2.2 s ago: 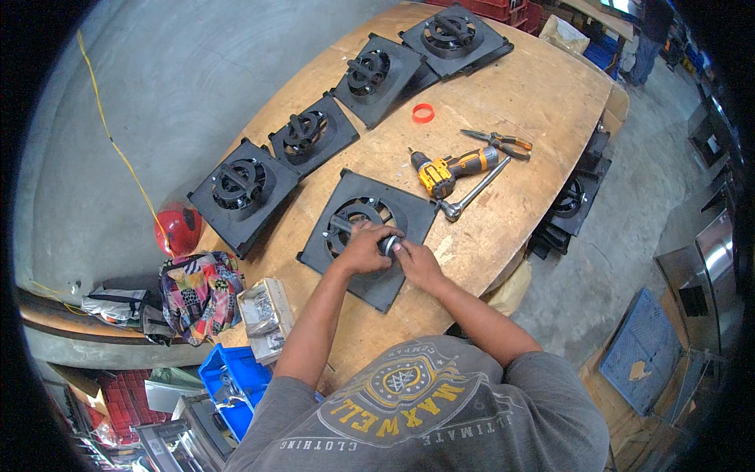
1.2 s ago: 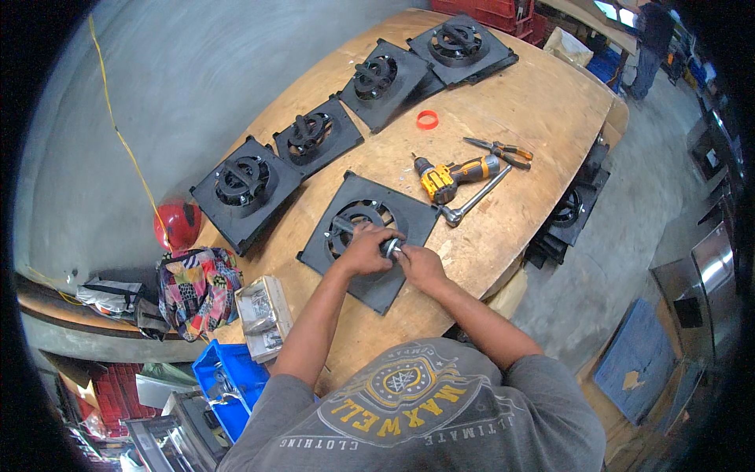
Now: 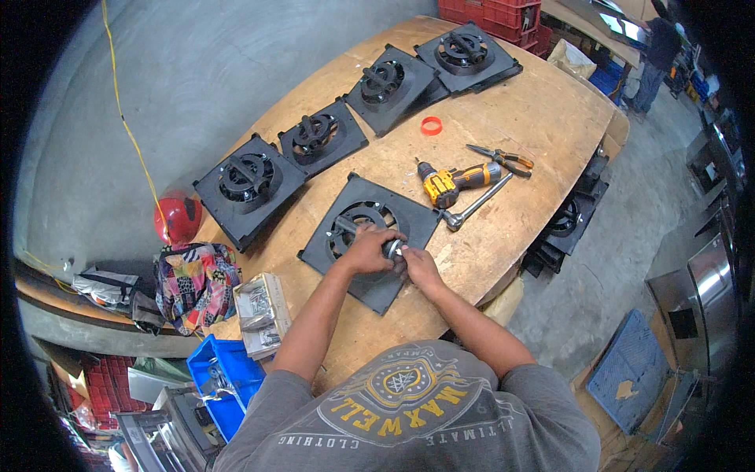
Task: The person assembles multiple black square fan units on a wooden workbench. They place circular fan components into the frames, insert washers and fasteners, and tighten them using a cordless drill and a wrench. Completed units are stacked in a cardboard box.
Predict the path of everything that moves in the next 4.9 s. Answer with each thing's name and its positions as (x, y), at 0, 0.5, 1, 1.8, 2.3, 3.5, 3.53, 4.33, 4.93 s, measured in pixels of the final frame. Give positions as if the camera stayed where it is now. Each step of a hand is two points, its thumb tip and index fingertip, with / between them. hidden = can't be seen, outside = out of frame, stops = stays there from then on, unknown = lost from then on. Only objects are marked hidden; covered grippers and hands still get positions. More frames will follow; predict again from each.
small silver threaded fitting: (399, 251) (399, 252) (399, 252) (401, 252) (402, 252) (403, 258) (403, 258) (432, 268) (452, 281)
left hand: (389, 267)/(402, 239) (389, 267)/(402, 240) (389, 267)/(401, 240) (390, 267)/(402, 241) (391, 267)/(403, 240) (392, 270)/(403, 242) (392, 270)/(402, 242) (388, 271)/(402, 230) (274, 361)/(270, 354)
right hand: (398, 253)/(398, 258) (397, 252)/(402, 253) (397, 256)/(401, 253) (407, 244)/(406, 251) (399, 253)/(403, 250) (399, 258)/(401, 257) (399, 257)/(401, 256) (424, 271)/(431, 265) (443, 286)/(447, 281)

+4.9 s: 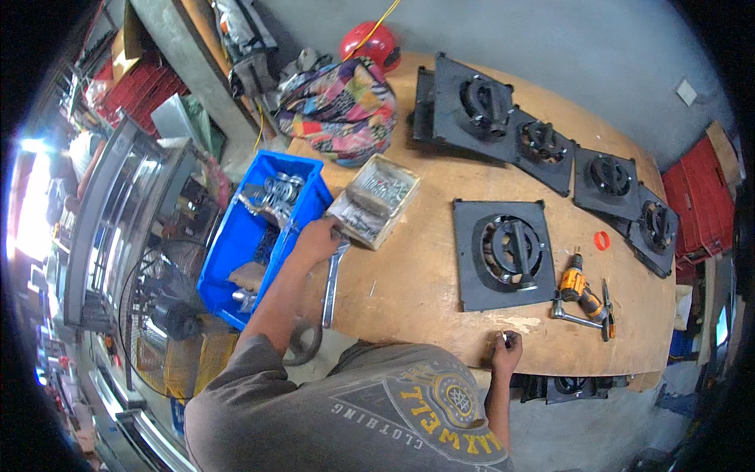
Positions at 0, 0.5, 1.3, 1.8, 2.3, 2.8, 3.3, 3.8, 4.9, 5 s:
small silver threaded fitting: (506, 339) (485, 336) (484, 332) (433, 295) (492, 309) (520, 295) stops
small metal spring: hidden hidden hidden (389, 280) (484, 303) hidden hidden hidden hidden hidden
left hand: (337, 239)/(339, 229) (266, 230)/(265, 223) (274, 258)/(271, 255) (379, 287)/(380, 269) (469, 306)/(481, 290) (501, 291)/(532, 288) (508, 293)/(530, 289) stops
right hand: (497, 334)/(503, 334) (477, 333)/(483, 333) (476, 332)/(480, 331) (424, 303)/(433, 294) (487, 309)/(488, 305) (515, 292)/(519, 293) (521, 294)/(512, 298) stops

